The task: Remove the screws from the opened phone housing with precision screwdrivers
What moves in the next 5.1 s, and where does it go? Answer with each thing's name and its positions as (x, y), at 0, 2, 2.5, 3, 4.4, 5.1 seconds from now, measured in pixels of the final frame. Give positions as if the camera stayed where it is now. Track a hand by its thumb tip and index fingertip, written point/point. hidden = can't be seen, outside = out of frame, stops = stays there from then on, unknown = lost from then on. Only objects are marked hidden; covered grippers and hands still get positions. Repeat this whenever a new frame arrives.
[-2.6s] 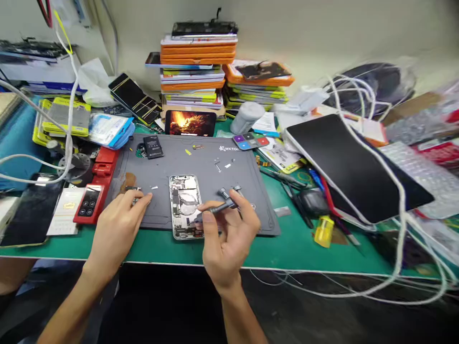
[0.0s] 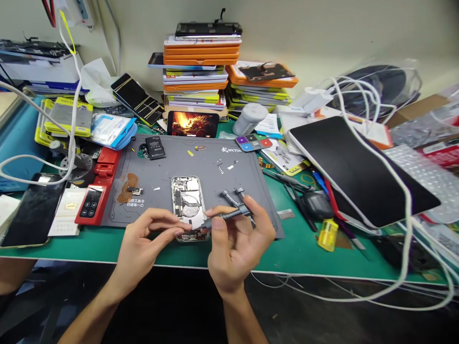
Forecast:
gray precision screwdriver: (225, 216) (235, 252) (237, 252) hidden (203, 210) (195, 211)
left hand: (180, 227)/(178, 222) (167, 234)/(172, 237) (175, 229)/(177, 239) (175, 229)/(177, 239) (148, 211)/(150, 209) (139, 205)/(138, 209)
right hand: (215, 221)/(246, 197) (213, 257)/(267, 252) (214, 260)/(263, 250) unknown

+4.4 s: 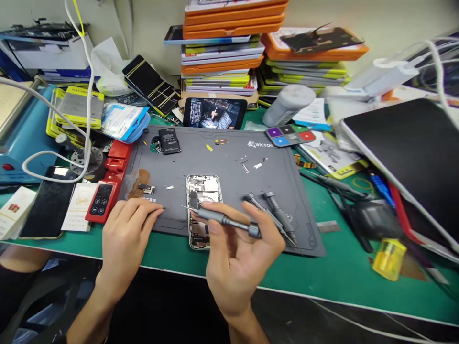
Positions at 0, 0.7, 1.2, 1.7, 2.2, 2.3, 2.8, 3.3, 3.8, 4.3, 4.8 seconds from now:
gray precision screwdriver: (224, 220) (214, 219) (189, 228) (189, 229) (217, 223) (217, 223) (255, 239) (294, 235) (265, 229) (218, 217) (211, 217)
left hand: (158, 211)/(161, 209) (148, 205)/(148, 210) (152, 211)/(159, 207) (154, 214)/(160, 210) (160, 203)/(163, 200) (159, 202)/(164, 198) (155, 213)/(159, 209) (157, 209)/(158, 208) (172, 225)/(167, 238) (179, 229)/(174, 232) (179, 231)/(173, 234)
right hand: (208, 227)/(243, 205) (203, 226)/(231, 199) (181, 232)/(179, 221) (181, 232)/(181, 221) (204, 230)/(229, 213) (203, 232)/(230, 213) (240, 239)/(309, 224) (288, 232)/(354, 213) (246, 229)/(304, 211) (203, 224)/(230, 204) (201, 223)/(221, 203)

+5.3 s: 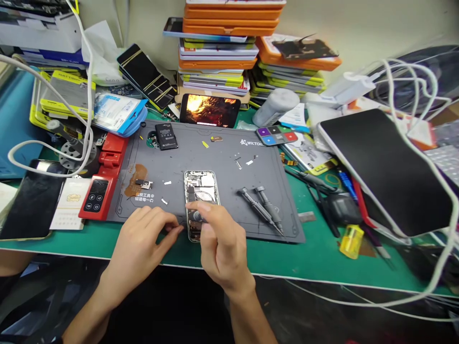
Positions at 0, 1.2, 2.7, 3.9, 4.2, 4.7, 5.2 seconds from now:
gray precision screwdriver: (196, 216) (218, 220) (254, 221) (266, 229) (256, 220) (244, 220) (247, 223)
left hand: (177, 226)/(174, 230) (184, 222)/(186, 222) (163, 167)/(158, 169) (162, 209)/(172, 212) (177, 217)/(179, 215) (162, 200)/(163, 196) (162, 180)/(160, 180)
right hand: (199, 223)/(200, 199) (208, 227)/(247, 209) (234, 228)/(290, 203) (266, 231)/(322, 206) (261, 218)/(283, 191) (249, 219)/(256, 191) (255, 221)/(260, 194)

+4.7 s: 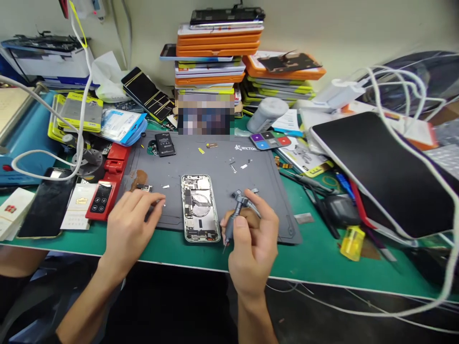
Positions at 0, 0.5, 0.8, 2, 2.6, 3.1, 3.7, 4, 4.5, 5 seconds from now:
gray precision screwdriver: (234, 219) (238, 222) (240, 221) (253, 226) (205, 227) (201, 225) (203, 222) (204, 222) (237, 224) (237, 226)
left hand: (160, 202)/(162, 197) (161, 184)/(160, 184) (162, 179)/(158, 180) (181, 208)/(184, 203) (180, 227)/(185, 218) (180, 227)/(184, 219) (181, 228)/(184, 219) (181, 227)/(184, 219) (179, 229)/(195, 221) (172, 189)/(170, 188)
right hand: (239, 217)/(244, 192) (244, 219)/(248, 194) (246, 220)/(248, 195) (247, 223)/(250, 197) (198, 222)/(193, 221) (199, 221)/(192, 223) (197, 219)/(195, 220) (199, 219)/(195, 220) (224, 213)/(219, 205) (225, 217)/(220, 207)

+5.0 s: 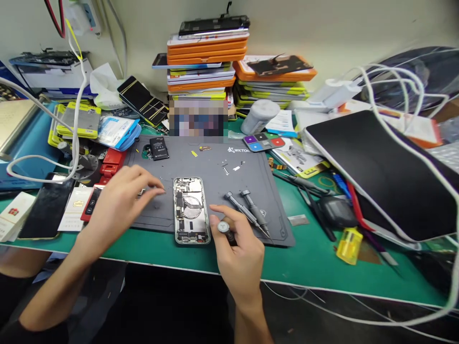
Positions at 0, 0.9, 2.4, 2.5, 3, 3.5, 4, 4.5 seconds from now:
gray precision screwdriver: (224, 228) (258, 220) (217, 209) stops
gray precision screwdriver: (255, 210) (255, 210) (255, 210) (244, 196) (242, 200) (266, 211) (250, 207) (243, 209)
left hand: (162, 193)/(161, 191) (175, 229)/(171, 219) (182, 231)/(177, 223) stops
right hand: (214, 220)/(209, 210) (245, 222)/(280, 196) (261, 199)/(258, 200) (251, 200)/(252, 201) (243, 198)/(246, 196) (267, 207)/(279, 208) (250, 208)/(273, 207) (236, 212)/(279, 194)

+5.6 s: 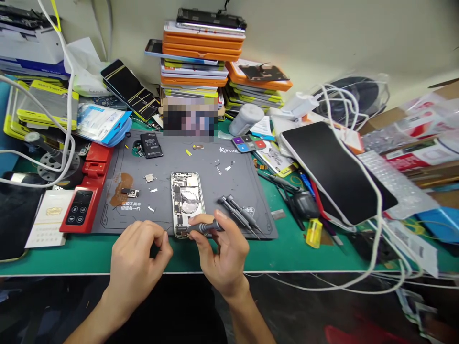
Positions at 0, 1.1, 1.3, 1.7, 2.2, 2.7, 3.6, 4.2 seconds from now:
gray precision screwdriver: (231, 216) (231, 216) (231, 216) (231, 216) (231, 216) (246, 216) (199, 223) (186, 223)
gray precision screwdriver: (203, 227) (197, 232) (203, 238) (231, 239) (262, 192) hidden hidden hidden
left hand: (161, 231)/(160, 246) (178, 235)/(180, 231) (177, 234)/(181, 231) (173, 233)/(176, 235) (169, 230)/(169, 235) (169, 232)/(166, 243) (164, 231)/(169, 235) (165, 230)/(166, 236)
right hand: (194, 234)/(216, 213) (194, 243)/(207, 225) (197, 243)/(217, 231) (220, 243)/(268, 230) (259, 193)/(260, 181) (231, 209)/(232, 205) (191, 225)/(206, 207) (188, 226)/(199, 209)

